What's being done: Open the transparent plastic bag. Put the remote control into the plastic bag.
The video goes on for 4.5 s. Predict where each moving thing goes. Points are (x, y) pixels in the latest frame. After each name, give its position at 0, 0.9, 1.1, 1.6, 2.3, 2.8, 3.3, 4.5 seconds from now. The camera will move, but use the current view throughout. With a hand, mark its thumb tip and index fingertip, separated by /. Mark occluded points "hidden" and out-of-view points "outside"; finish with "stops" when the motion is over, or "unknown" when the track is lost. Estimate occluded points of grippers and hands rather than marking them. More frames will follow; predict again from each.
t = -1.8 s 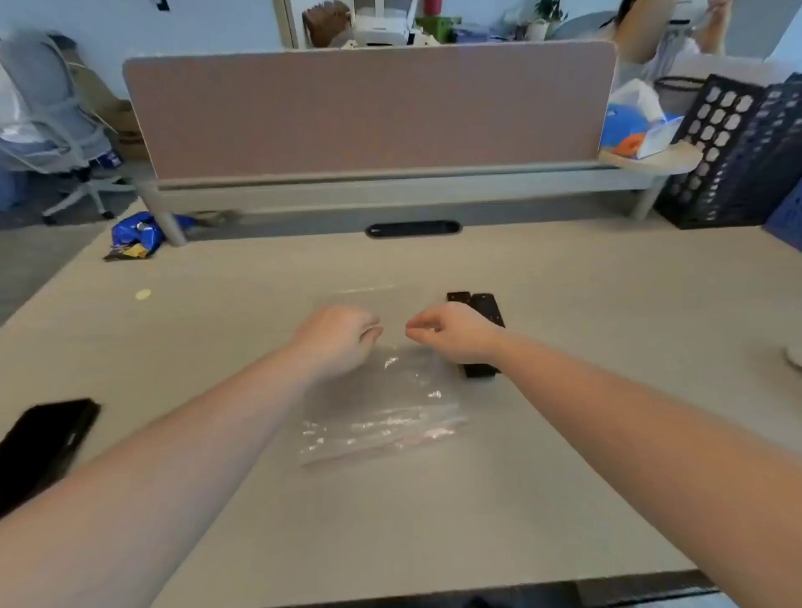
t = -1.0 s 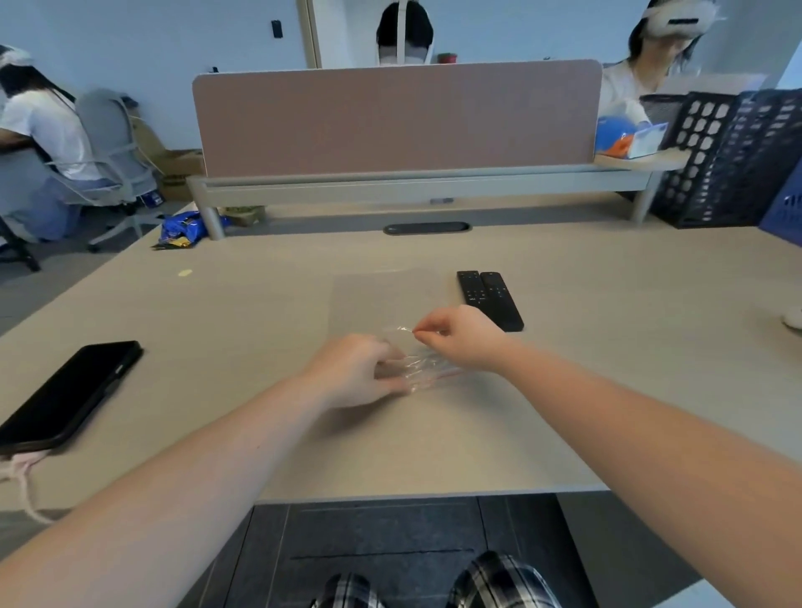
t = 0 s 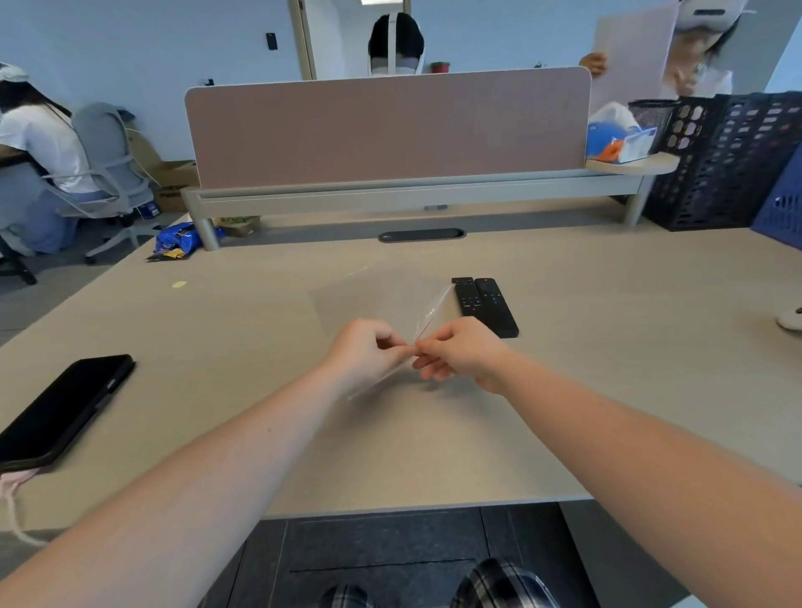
transparent plastic zip bag: (382, 316) (380, 315) (378, 314) (385, 309) (395, 323) (386, 320) (358, 313) (394, 306)
longer black remote control: (470, 303) (470, 303) (470, 303) (470, 303) (469, 303) (457, 290) (409, 315) (391, 304)
left hand: (417, 352)/(408, 360) (415, 347)/(416, 355) (412, 342)/(416, 349) (349, 284)/(351, 293) (390, 322)/(392, 317) (383, 319)/(384, 323) (336, 310)/(347, 317) (398, 322)/(404, 325)
right hand: (418, 344)/(415, 356) (419, 352)/(416, 363) (421, 350)/(416, 360) (442, 356)/(439, 376) (464, 326)/(490, 324) (478, 310)/(482, 308) (442, 317)/(448, 311) (386, 336)/(404, 329)

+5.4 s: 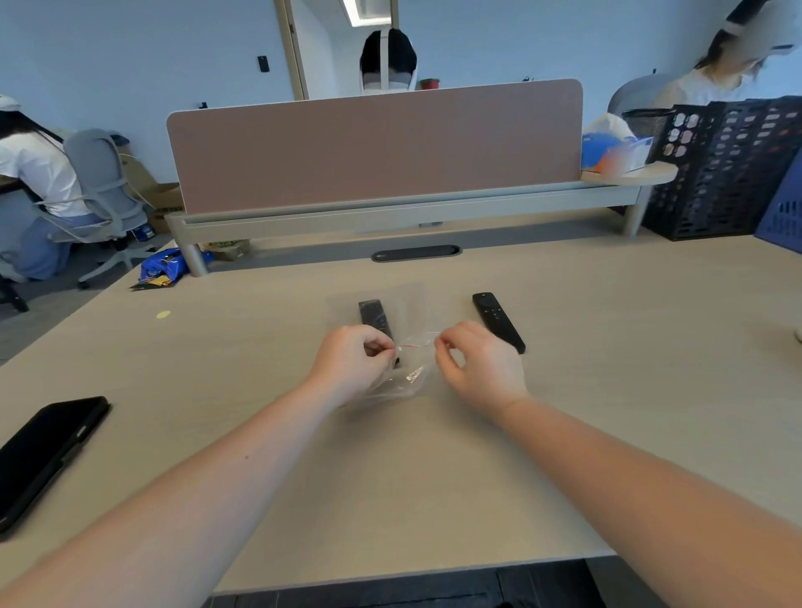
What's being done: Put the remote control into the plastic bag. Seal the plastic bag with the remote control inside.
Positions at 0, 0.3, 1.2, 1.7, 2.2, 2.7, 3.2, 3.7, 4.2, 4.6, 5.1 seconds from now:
shorter black remote control: (499, 322) (496, 315) (450, 392) (427, 352) (398, 329) (392, 318) (398, 322) stops
left hand: (392, 352)/(396, 355) (399, 349)/(395, 360) (380, 332)/(376, 319) (388, 337)/(391, 328) (388, 343)/(387, 339) (393, 355)/(396, 352) (368, 382)/(368, 370) (366, 399)/(365, 366) (353, 373)/(353, 379) (349, 372)/(351, 377) (345, 373)/(354, 376)
right hand: (442, 339)/(444, 349) (479, 340)/(497, 329) (456, 371)/(452, 367) (421, 364)/(439, 358) (406, 357)/(417, 353) (418, 352)/(410, 350) (446, 337)/(440, 332) (469, 337)/(456, 335) (401, 381)/(399, 357) (365, 380)/(376, 387) (359, 381)/(364, 388)

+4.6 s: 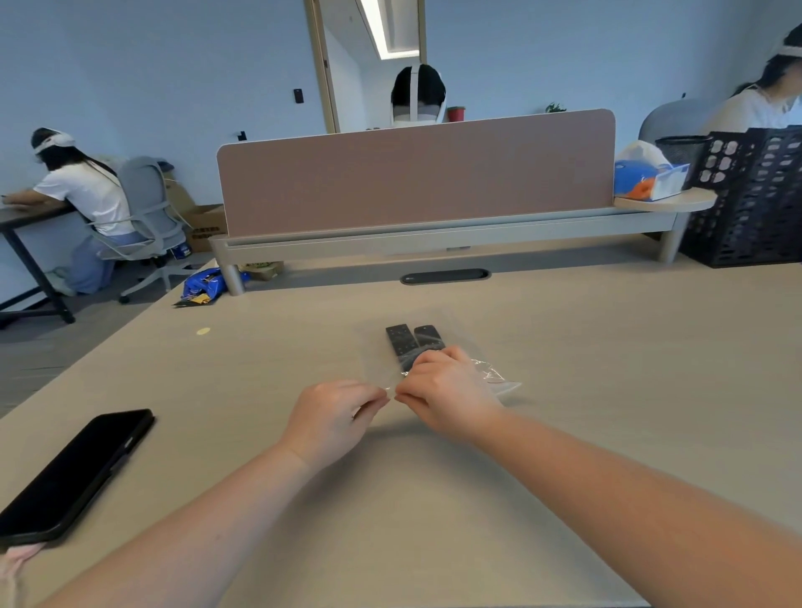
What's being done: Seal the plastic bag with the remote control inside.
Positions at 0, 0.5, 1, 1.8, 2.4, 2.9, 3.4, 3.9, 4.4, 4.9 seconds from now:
left hand: (384, 396)/(385, 400) (381, 396)/(388, 400) (383, 395)/(382, 399) (375, 399)/(378, 408) (381, 402)/(377, 401) (359, 407)/(353, 401) (439, 388)/(432, 403) (471, 384)/(463, 395) (459, 390)/(455, 399) (410, 402)/(405, 415)
right hand: (400, 403)/(410, 411) (394, 404)/(398, 412) (394, 396)/(400, 412) (394, 407)/(397, 414) (413, 402)/(415, 413) (469, 390)/(466, 395) (481, 386)/(478, 385) (478, 378)/(480, 379) (487, 393)/(484, 396) (489, 382)/(488, 386)

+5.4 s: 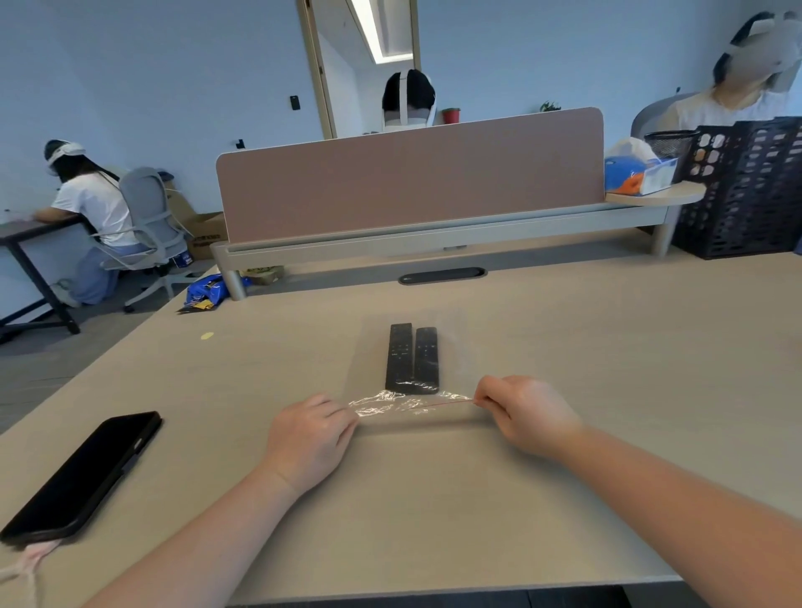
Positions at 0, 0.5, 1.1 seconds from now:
left hand: (354, 419)/(348, 432) (336, 430)/(330, 436) (363, 409)/(358, 411)

